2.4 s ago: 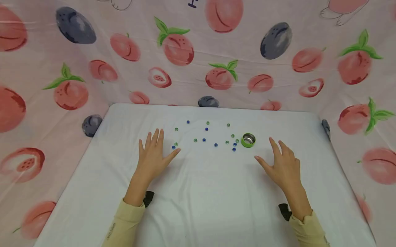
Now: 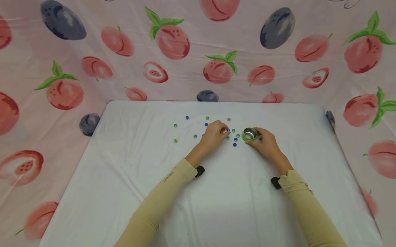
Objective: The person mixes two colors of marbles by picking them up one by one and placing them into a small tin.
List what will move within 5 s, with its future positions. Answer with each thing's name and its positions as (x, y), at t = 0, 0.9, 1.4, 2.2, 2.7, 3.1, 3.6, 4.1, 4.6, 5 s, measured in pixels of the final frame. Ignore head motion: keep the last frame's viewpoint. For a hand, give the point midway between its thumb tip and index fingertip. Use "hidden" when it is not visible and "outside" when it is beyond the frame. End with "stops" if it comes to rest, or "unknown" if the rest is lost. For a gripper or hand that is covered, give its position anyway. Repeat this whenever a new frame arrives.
blue glass marble: (228, 130) (253, 136) hidden hidden hidden hidden hidden hidden hidden hidden
green glass marble: (175, 126) (175, 126) (175, 126) (175, 126) (188, 122) (225, 122) (244, 132) hidden hidden hidden
left hand: (222, 132) (236, 134) (207, 124) (168, 126) (182, 122) (218, 122) (237, 132) (232, 131) (188, 125) (171, 136)

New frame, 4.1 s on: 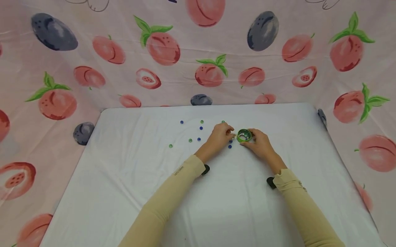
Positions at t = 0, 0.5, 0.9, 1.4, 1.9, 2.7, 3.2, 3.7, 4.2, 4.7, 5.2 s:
green glass marble: (171, 145) (171, 145) (171, 145) (171, 146) (192, 132) (239, 134) hidden hidden hidden hidden hidden
blue glass marble: (182, 122) (182, 122) (182, 122) (182, 122) (182, 122) (182, 122) (182, 122) (182, 122) (183, 123) (196, 116) (232, 126)
left hand: (226, 132) (182, 129) (166, 140) (165, 146) (186, 133) (232, 134) (214, 124) (179, 116) (177, 122) (191, 117) (226, 127)

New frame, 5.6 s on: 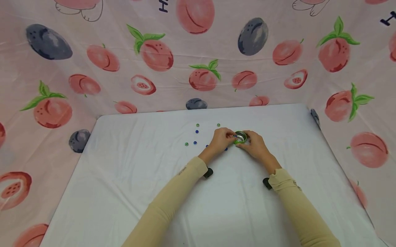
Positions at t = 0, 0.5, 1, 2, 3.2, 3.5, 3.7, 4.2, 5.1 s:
green glass marble: (186, 144) (186, 144) (186, 144) (195, 130) hidden hidden hidden hidden hidden
green glass marble: (197, 125) (197, 125) (197, 125) (197, 125) (197, 125) (197, 125) (197, 125) (198, 126) (230, 124)
left hand: (229, 136) (218, 128) (186, 131) (188, 131) (226, 132) (209, 120) (197, 117) (191, 125) (223, 124)

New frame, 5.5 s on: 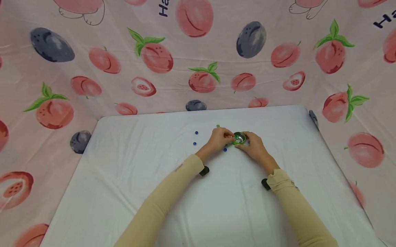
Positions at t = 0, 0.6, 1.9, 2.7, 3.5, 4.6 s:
blue glass marble: (197, 132) hidden (207, 128) (235, 138) hidden hidden
blue glass marble: (195, 143) (195, 143) (195, 143) (195, 143) (195, 143) (225, 128)
left hand: (227, 137) (206, 123) (201, 128) (227, 138) (192, 137) (219, 130)

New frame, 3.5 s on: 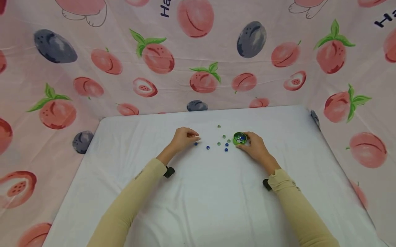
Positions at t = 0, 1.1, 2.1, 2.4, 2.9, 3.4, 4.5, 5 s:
blue glass marble: (196, 143) (226, 128) hidden hidden hidden hidden hidden hidden
blue glass marble: (208, 148) (208, 148) (208, 148) (208, 146) (216, 135) (235, 136) hidden hidden
green glass marble: (219, 126) (219, 126) (219, 126) (219, 126) (219, 126) (219, 126) (219, 127) (226, 119)
left hand: (193, 137) (220, 130) (212, 132) (203, 145) (211, 137) (229, 137) (213, 126) (221, 120)

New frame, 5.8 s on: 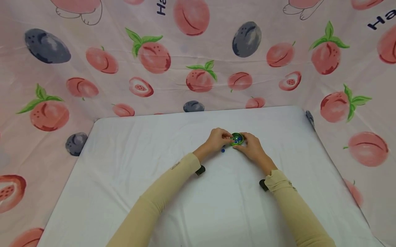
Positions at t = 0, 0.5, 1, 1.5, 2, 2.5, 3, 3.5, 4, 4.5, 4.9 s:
green glass marble: (221, 137) (221, 137) (221, 138) (223, 127) (233, 136) hidden hidden hidden hidden hidden hidden
green glass marble: (215, 144) (215, 144) (215, 144) (215, 144) (215, 144) (215, 144) (215, 144) (216, 144) (230, 129) (234, 139) hidden
left hand: (226, 138) (217, 128) (214, 137) (217, 128) (227, 137) (223, 128) (210, 142) (209, 142) (223, 130) (227, 139) (220, 134)

